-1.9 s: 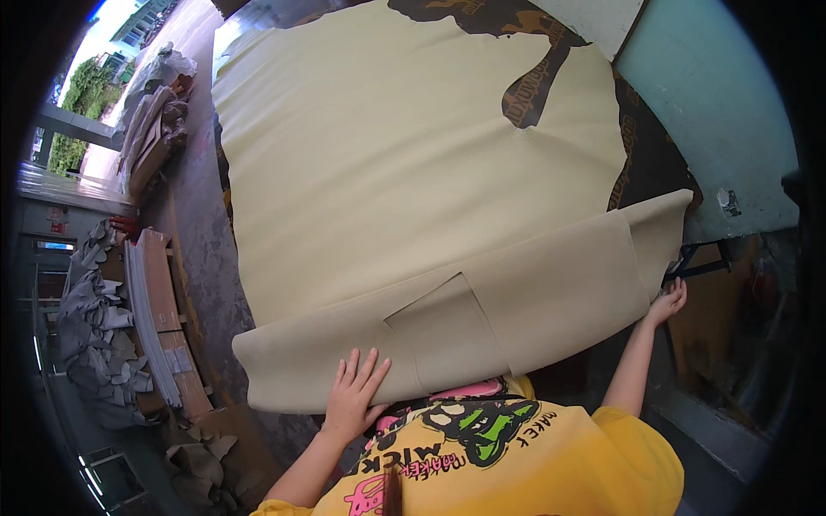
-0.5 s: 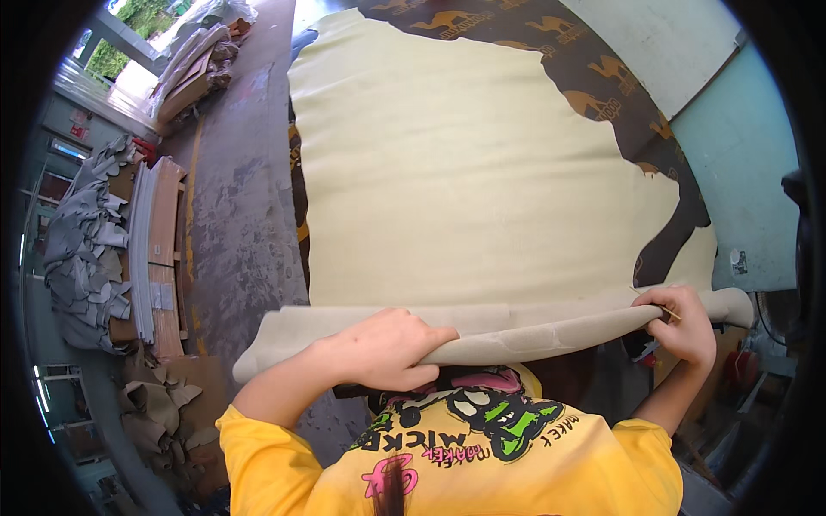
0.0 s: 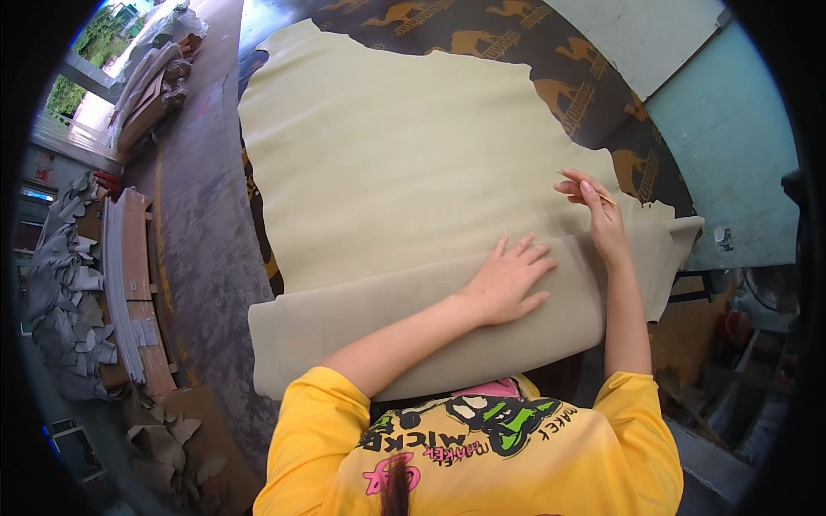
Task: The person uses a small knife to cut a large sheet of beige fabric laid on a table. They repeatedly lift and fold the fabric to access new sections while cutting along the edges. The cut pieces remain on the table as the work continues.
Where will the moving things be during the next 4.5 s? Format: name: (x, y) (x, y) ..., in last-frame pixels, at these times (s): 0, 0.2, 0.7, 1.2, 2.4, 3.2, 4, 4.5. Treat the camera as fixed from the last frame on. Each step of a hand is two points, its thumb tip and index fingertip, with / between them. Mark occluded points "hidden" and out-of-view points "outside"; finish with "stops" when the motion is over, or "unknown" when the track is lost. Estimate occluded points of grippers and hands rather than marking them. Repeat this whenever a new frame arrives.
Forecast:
thin gold pen-like knife: (591, 191) (578, 169) (553, 174) (593, 178) (578, 175) (539, 107) (497, 84) (401, 120)
left hand: (535, 297)/(546, 261) (553, 314)/(566, 281) (550, 318)/(563, 289) (550, 317)/(563, 288) unknown
right hand: (582, 187)/(565, 178) (568, 164)/(557, 161) (543, 171)/(543, 173) (582, 174)/(580, 176) (570, 170)/(568, 174) (529, 107)/(527, 110) (484, 84)/(483, 89) (392, 124)/(391, 128)

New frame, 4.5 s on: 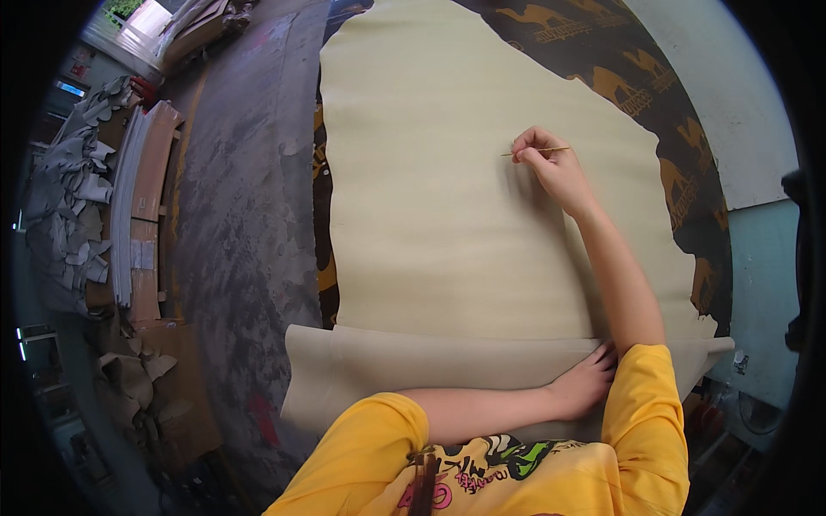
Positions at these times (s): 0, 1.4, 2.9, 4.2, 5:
thin gold pen-like knife: (536, 151) (465, 191) (543, 90) (480, 117) (483, 113)
left hand: (605, 399)/(630, 373) (620, 386)/(631, 357) (609, 394)/(632, 369) (624, 393)/(636, 366) (622, 392)/(633, 367)
right hand: (525, 151)/(520, 155) (446, 199)/(451, 200) (529, 91)/(534, 98) (462, 125)/(462, 132) (468, 115)/(470, 121)

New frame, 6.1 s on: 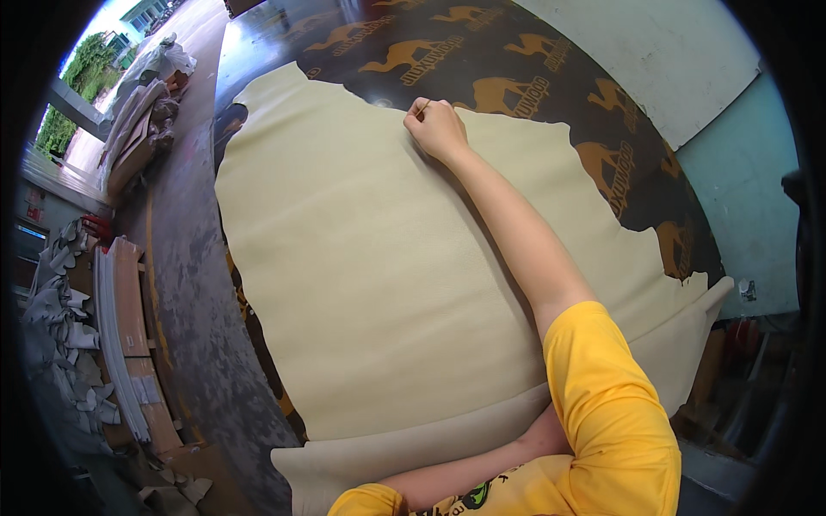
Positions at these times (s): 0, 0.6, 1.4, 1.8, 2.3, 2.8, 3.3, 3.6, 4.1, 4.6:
large beige leather sheet: (426, 277) (426, 277) (426, 277) (426, 277) (426, 277) (426, 277) (426, 277) (418, 280) (415, 273) (409, 278)
thin gold pen-like knife: (421, 111) (586, 130) (542, 143) (569, 172) (459, 271) (528, 163) (528, 114) (525, 111) (535, 112) (531, 115)
left hand: (593, 441)/(595, 393) (589, 426)/(600, 401) (590, 424)/(602, 398) (598, 422)/(612, 390) (595, 422)/(609, 391) (596, 423)/(611, 390) (589, 424)/(601, 399) (588, 425)/(599, 403) (593, 422)/(605, 400) (595, 418)/(609, 395)
right hand: (413, 117)/(416, 120) (568, 126)/(570, 132) (532, 143)/(528, 153) (552, 173)/(546, 182) (451, 273)/(452, 271) (513, 164)/(513, 169) (487, 128)/(495, 109) (488, 118)/(499, 106) (498, 114)/(509, 104) (498, 112)/(507, 100)

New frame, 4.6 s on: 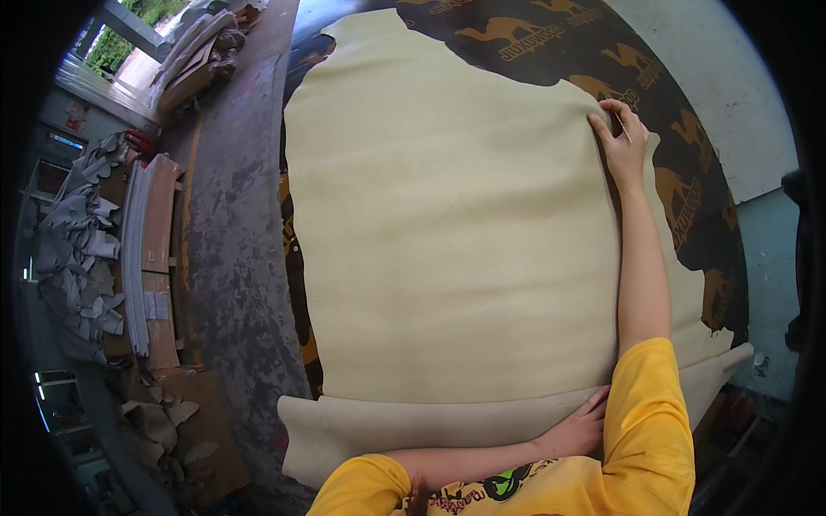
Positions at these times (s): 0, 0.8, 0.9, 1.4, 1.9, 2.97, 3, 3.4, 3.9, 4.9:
large beige leather sheet: (465, 252) (481, 281) stops
thin gold pen-like knife: (622, 125) (541, 108) (566, 112) (685, 239) (663, 228) (604, 236) (599, 244) (658, 286) (496, 253) (501, 237)
left hand: (600, 440)/(619, 420) (602, 443)/(617, 416) (612, 441)/(627, 409) (605, 434)/(628, 408) (600, 445)/(618, 419) (609, 439)/(620, 418) (609, 439)/(619, 418) (616, 429)/(628, 407) (575, 422)/(577, 399) (569, 421)/(576, 396)
right hand: (593, 112)/(602, 103) (535, 94)/(525, 114) (561, 100)/(544, 112) (681, 223)/(674, 217) (659, 221)/(652, 215) (597, 230)/(597, 229) (592, 239)/(592, 237) (648, 280)/(643, 273) (483, 254)/(479, 254) (486, 236)/(490, 243)

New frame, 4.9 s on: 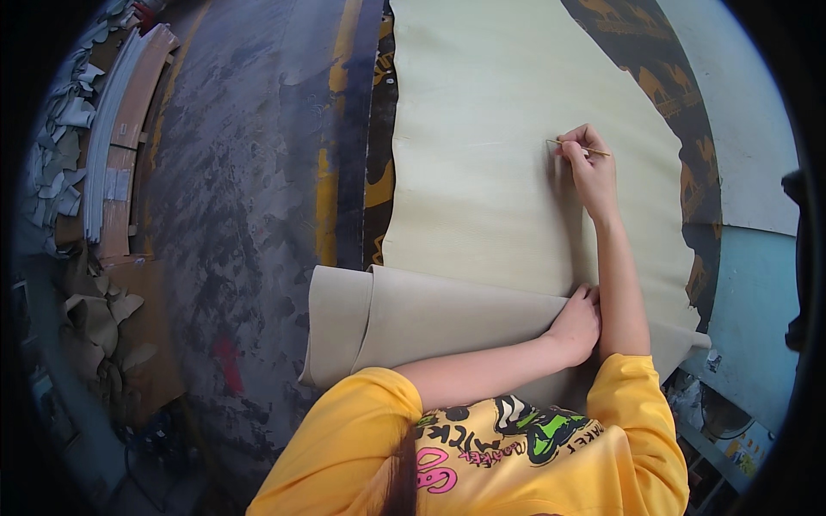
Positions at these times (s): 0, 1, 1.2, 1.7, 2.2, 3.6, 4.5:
large beige leather sheet: (523, 187) (523, 187) (523, 187) (523, 187) (523, 187) (522, 251) (560, 138)
thin gold pen-like knife: (580, 147) (461, 253) (466, 257) (490, 225) (680, 261) hidden hidden
left hand: (586, 335)/(591, 315) (618, 323)/(616, 314) (616, 327)/(615, 312) (606, 324)/(611, 303) (598, 333)/(610, 299) (487, 455)/(504, 411) (544, 278)/(578, 231)
right hand: (568, 142)/(567, 149) (454, 256)/(448, 254) (460, 260)/(454, 255) (490, 224)/(481, 221) (681, 245)/(674, 227) (629, 360)/(627, 348) (679, 313)/(681, 297)

